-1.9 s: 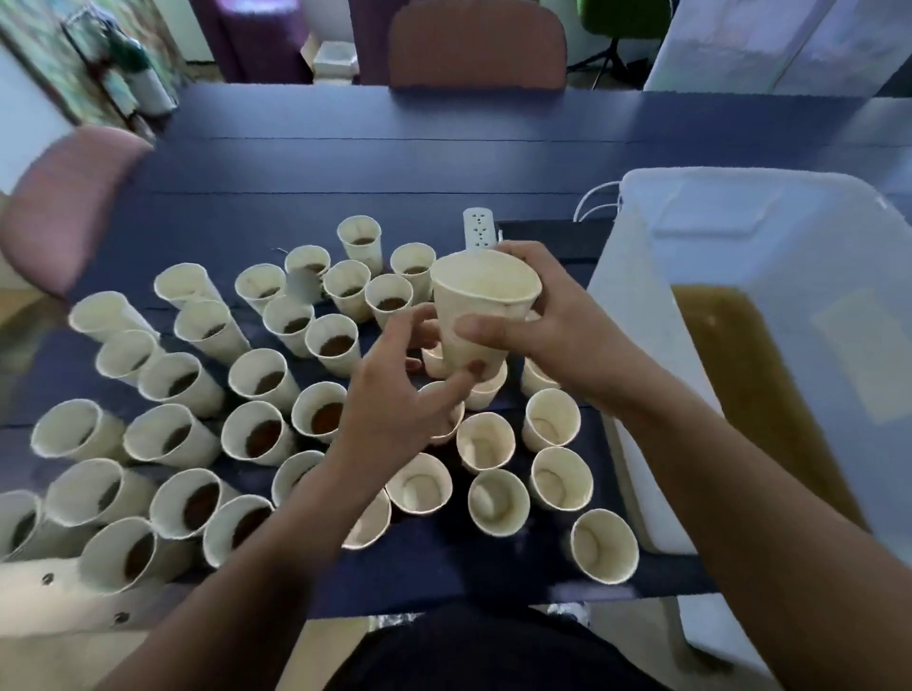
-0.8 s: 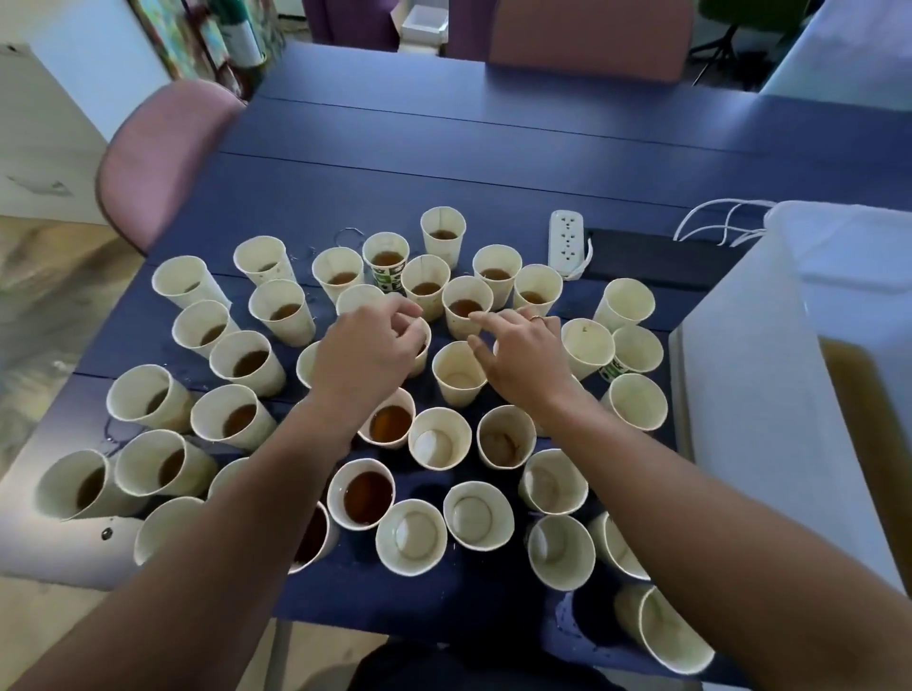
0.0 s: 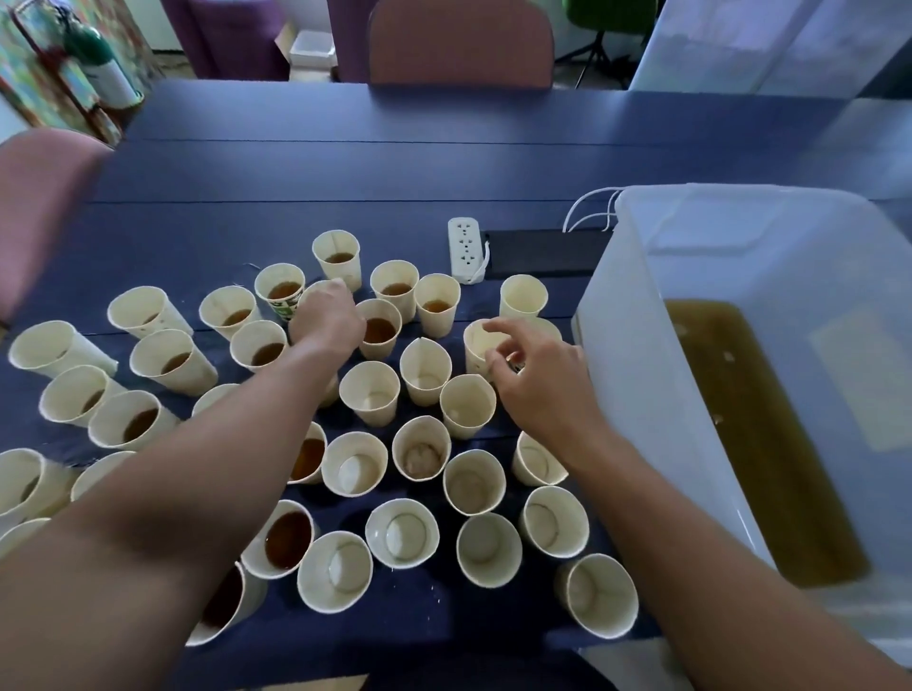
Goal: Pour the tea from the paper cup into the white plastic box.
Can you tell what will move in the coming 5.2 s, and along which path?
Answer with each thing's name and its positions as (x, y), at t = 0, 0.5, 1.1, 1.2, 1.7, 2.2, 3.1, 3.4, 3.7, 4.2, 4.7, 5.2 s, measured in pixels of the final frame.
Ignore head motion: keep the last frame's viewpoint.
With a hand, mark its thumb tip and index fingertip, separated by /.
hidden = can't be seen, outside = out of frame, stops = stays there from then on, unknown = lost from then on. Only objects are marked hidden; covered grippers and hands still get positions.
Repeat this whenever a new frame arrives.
white paper cup: (376, 328) (404, 295) (623, 303) (685, 308) (841, 363) (795, 403) (783, 399) (780, 394) (796, 377) (768, 420) (639, 359) (380, 316)
left hand: (347, 311)/(343, 301) (377, 264)/(380, 248) (574, 254)/(595, 252) (633, 244)/(648, 254) (718, 387)/(729, 350) (738, 459)/(711, 363) (736, 458)/(709, 363) (736, 458)/(709, 363) (734, 458)/(709, 364) (735, 457)/(708, 363) (593, 347)/(594, 340) (345, 293)/(344, 302)
right hand: (490, 350)/(483, 323) (459, 351)/(458, 317) (551, 346)/(627, 252) (611, 348)/(692, 252) (796, 404)/(855, 332) (782, 432)/(814, 378) (790, 423)/(801, 360) (813, 420)/(795, 349) (839, 399)/(827, 332) (780, 457)/(786, 387) (612, 402)/(649, 307) (468, 306)/(467, 305)

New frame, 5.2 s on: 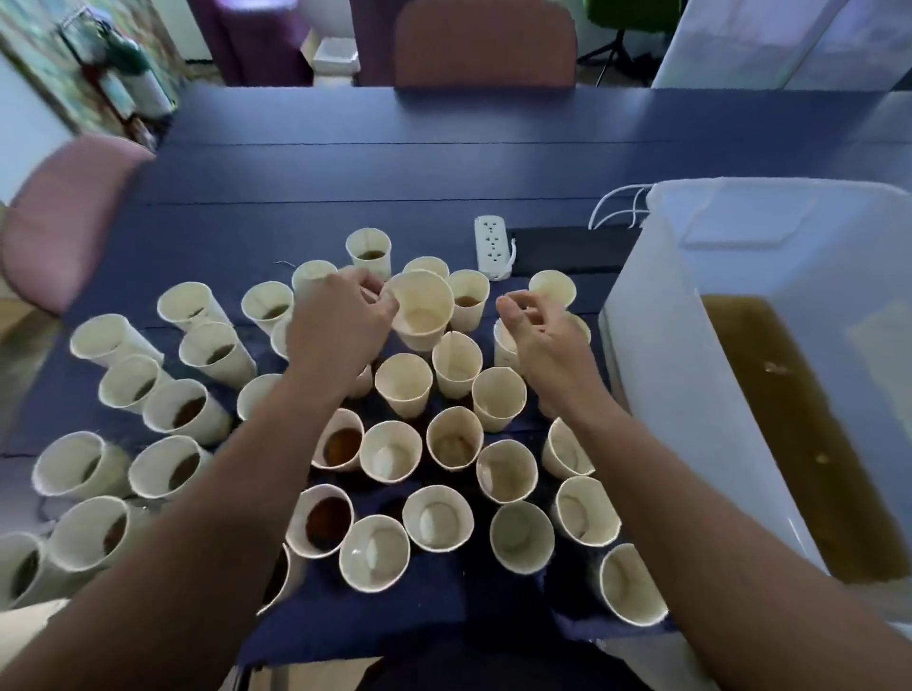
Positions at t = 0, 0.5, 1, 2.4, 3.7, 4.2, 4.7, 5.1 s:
white paper cup: (419, 308) (411, 328) stops
white paper cup: (467, 299) (467, 299) (465, 298) (783, 334) (849, 380) (843, 351) (613, 255) (478, 278)
left hand: (386, 286)/(385, 294) (388, 311)/(385, 312) (378, 299)/(376, 294) (751, 276)/(728, 314) (754, 370)/(726, 321) (747, 353)/(730, 323) (566, 245)/(578, 249) (441, 249)/(445, 260)
right hand: (505, 297)/(502, 297) (490, 284)/(498, 297) (494, 283)/(499, 287) (696, 395)/(799, 277) (857, 410)/(870, 345) (846, 382)/(864, 312) (581, 314)/(624, 214) (487, 237)/(487, 235)

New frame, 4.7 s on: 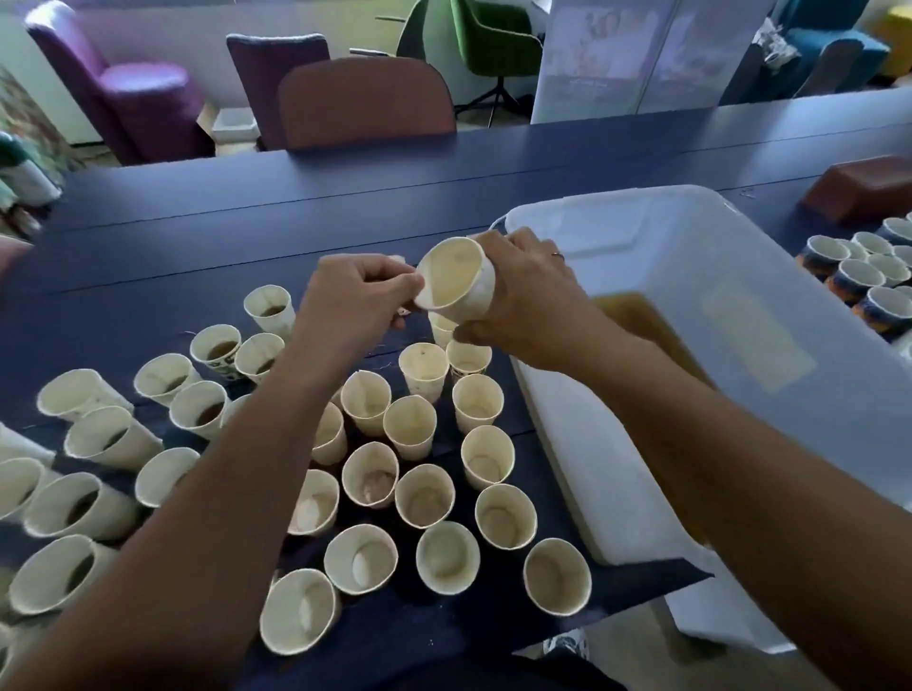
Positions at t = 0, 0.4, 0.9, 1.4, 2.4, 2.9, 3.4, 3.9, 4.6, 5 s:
white paper cup: (457, 279) (355, 317) (372, 339) (377, 348) stops
white paper cup: (331, 333) (331, 333) (331, 333) (327, 329) (359, 291) (511, 306) (692, 303) (681, 357) (674, 352) (666, 356)
left hand: (414, 276)/(424, 279) (311, 297)/(319, 307) (265, 334)/(274, 332) (296, 323)/(292, 334) (316, 275)/(328, 296) (452, 295)/(464, 323) (598, 391)/(593, 360) (624, 419)/(592, 349) stops
right hand: (442, 335)/(464, 242) (357, 279)/(360, 277) (388, 314)/(387, 327) (369, 301)/(380, 278) (361, 344)/(386, 286) (466, 361)/(510, 299) (667, 359)/(716, 277) (683, 398)/(704, 337) (685, 384)/(694, 326) (704, 368)/(685, 314)

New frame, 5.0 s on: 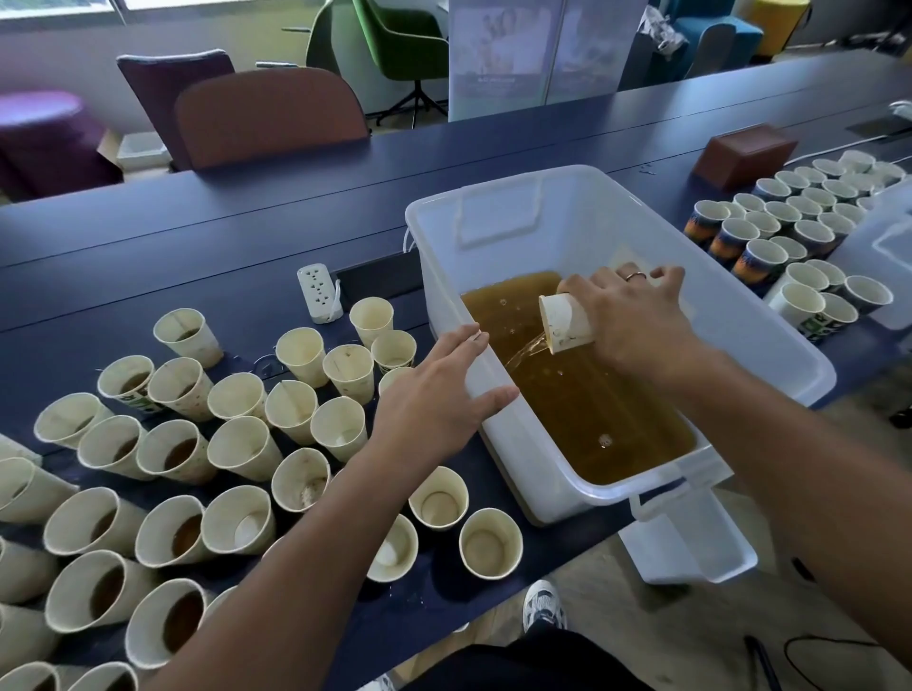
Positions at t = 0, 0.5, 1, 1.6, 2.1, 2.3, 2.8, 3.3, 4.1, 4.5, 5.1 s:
white paper cup: (566, 322) (567, 313) (566, 339) (377, 335) (225, 493) (209, 456) (235, 339) (251, 355) stops
white paper cup: (187, 336) (187, 336) (187, 336) (187, 336) (187, 336) (187, 336) (187, 336) (187, 336) (187, 336) (186, 328) (193, 305)
left hand: (519, 382)/(487, 323) (518, 380)/(486, 324) (519, 380)/(489, 321) (317, 329)/(340, 360) (202, 495)/(208, 508) (166, 487)/(178, 478) (137, 507)/(147, 490) (143, 461)/(153, 444) (166, 338)/(152, 343) (163, 336)/(149, 334) (130, 300)/(148, 309)
right hand: (594, 328)/(570, 281) (596, 325)/(576, 277) (598, 350)/(573, 305) (383, 384)/(380, 291) (219, 466)/(229, 458) (224, 412)/(225, 420) (252, 305)/(259, 322) (255, 329)/(265, 336) (279, 381)/(272, 354) (288, 387)/(277, 359) (222, 366)/(225, 319)

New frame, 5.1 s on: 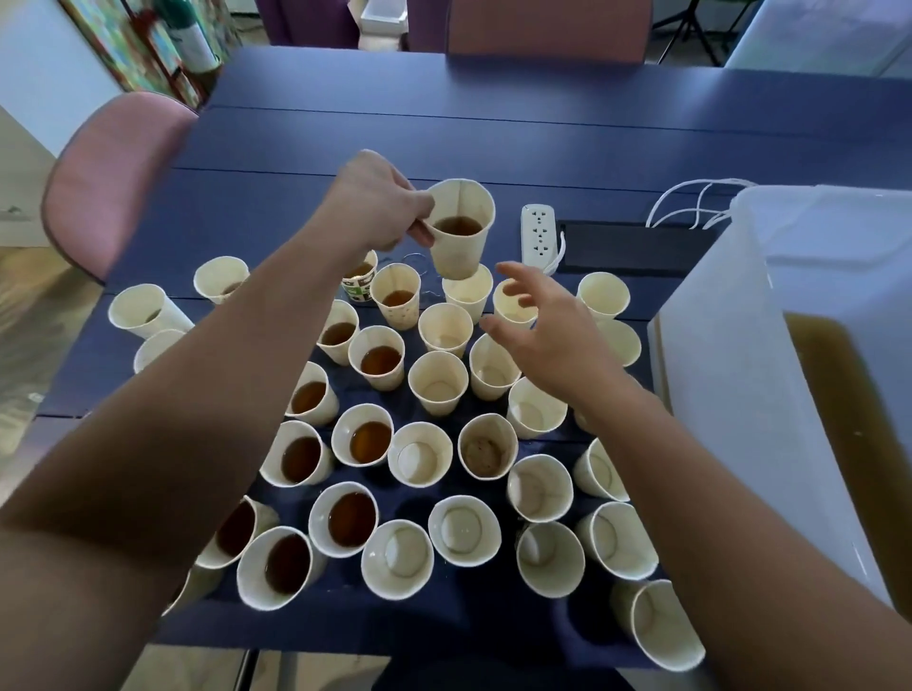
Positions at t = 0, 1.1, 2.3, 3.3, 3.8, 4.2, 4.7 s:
white paper cup: (457, 227) outside outside (888, 458) outside outside (637, 463)
left hand: (417, 206)/(428, 221) (877, 464)/(892, 482) (879, 532)/(836, 413) (878, 532)/(835, 414) (888, 532)/(846, 413) (895, 510)/(850, 418) (580, 443)/(571, 422)
right hand: (482, 314)/(496, 261) (890, 428)/outside outside outside outside outside (582, 507)/(638, 410)

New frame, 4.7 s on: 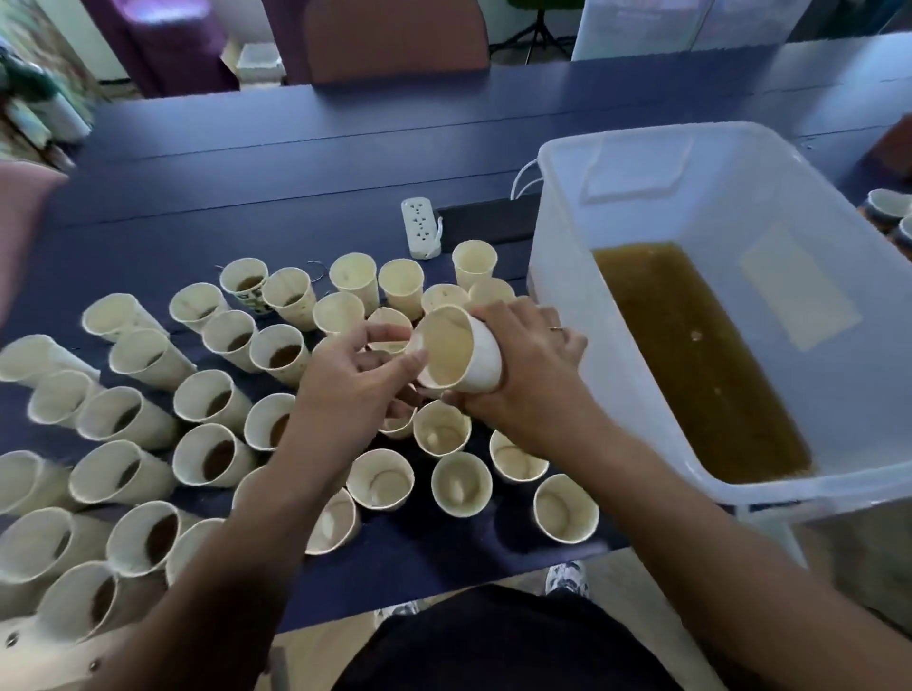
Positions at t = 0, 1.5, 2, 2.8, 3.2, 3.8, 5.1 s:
white paper cup: (456, 350) (290, 224) (316, 256) stops
white paper cup: (291, 296) (291, 296) (291, 296) (291, 296) (283, 272) (399, 219) (697, 295)
left hand: (421, 353)/(412, 339) (222, 319)/(226, 316) (247, 299)/(248, 297) (245, 295)/(259, 268) (253, 258)/(252, 248) (360, 199)/(370, 179) (647, 352)/(622, 294)
right hand: (435, 405)/(457, 315) (308, 205)/(309, 217) (336, 238)/(340, 254) (328, 258)/(329, 230) (334, 303)/(328, 275) (353, 275)/(400, 191) (689, 330)/(713, 275)

